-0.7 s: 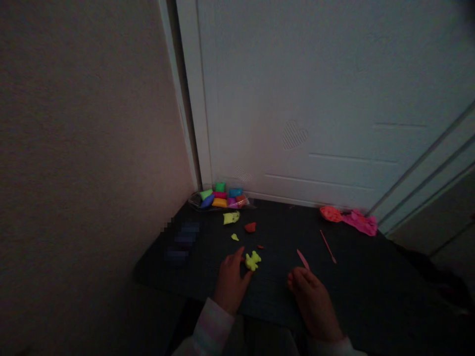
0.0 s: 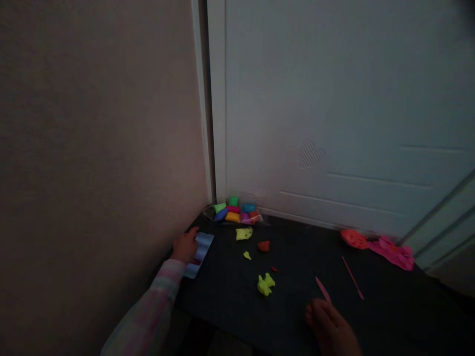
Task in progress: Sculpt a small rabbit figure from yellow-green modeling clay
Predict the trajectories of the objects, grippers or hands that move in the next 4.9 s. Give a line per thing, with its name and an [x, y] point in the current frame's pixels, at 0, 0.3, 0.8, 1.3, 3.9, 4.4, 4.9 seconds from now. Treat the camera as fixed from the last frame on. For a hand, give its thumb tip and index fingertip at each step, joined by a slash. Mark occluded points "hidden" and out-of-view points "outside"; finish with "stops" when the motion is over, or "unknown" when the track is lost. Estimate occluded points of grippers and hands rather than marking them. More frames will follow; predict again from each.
yellow-green clay animal figure: [266, 285] [266, 285] [267, 284] [266, 282] outside outside outside
left hand: [194, 241]/[200, 229] [236, 272]/[228, 243] [263, 295]/[256, 263] [267, 295]/[253, 266] unknown
right hand: [313, 305]/[312, 305] [311, 303]/[309, 305] [313, 300]/[313, 303] [309, 301]/[307, 295] outside outside outside

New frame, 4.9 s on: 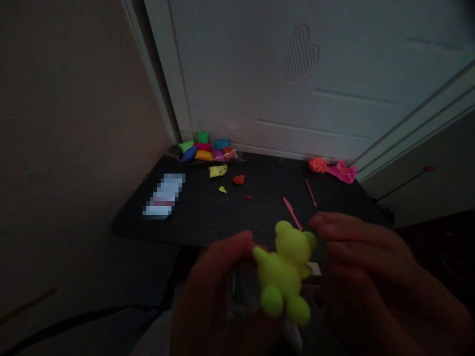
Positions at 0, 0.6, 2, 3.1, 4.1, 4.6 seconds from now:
yellow-green clay animal figure: [286, 270] [232, 203] [241, 212] stops
left hand: [269, 276]/[237, 228] [234, 211]/[220, 195] [234, 222]/[237, 203] stops
right hand: [329, 266]/[333, 251] [253, 214]/[250, 213] [258, 218]/[254, 214] [255, 212]/[251, 213] [255, 213]/[251, 211] [260, 210]/[254, 203]

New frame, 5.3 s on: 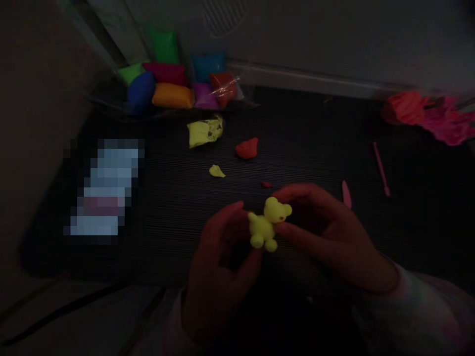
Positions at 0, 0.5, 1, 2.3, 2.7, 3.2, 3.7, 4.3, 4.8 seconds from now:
left hand: [255, 247]/[243, 206] [262, 235]/[253, 207] [269, 234]/[264, 215] [272, 237]/[266, 218] [269, 236]/[265, 215] [268, 234]/[265, 214] [268, 235]/[266, 214] [268, 235]/[266, 214] [267, 230]/[255, 204]
right hand: [275, 226]/[274, 201] [273, 231]/[266, 202] [274, 233]/[264, 207] [269, 233]/[261, 211] [279, 239]/[263, 200] [281, 224]/[270, 204] [276, 221]/[269, 208] [274, 222]/[268, 211] [278, 228]/[269, 190]

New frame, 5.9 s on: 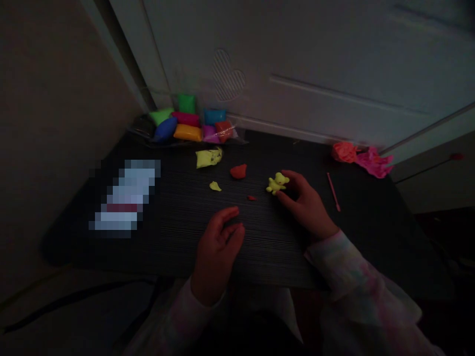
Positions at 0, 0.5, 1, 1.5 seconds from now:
right hand: [277, 194]/[280, 173] [274, 192]/[278, 170] [274, 192]/[278, 170] [299, 186]/[302, 168]

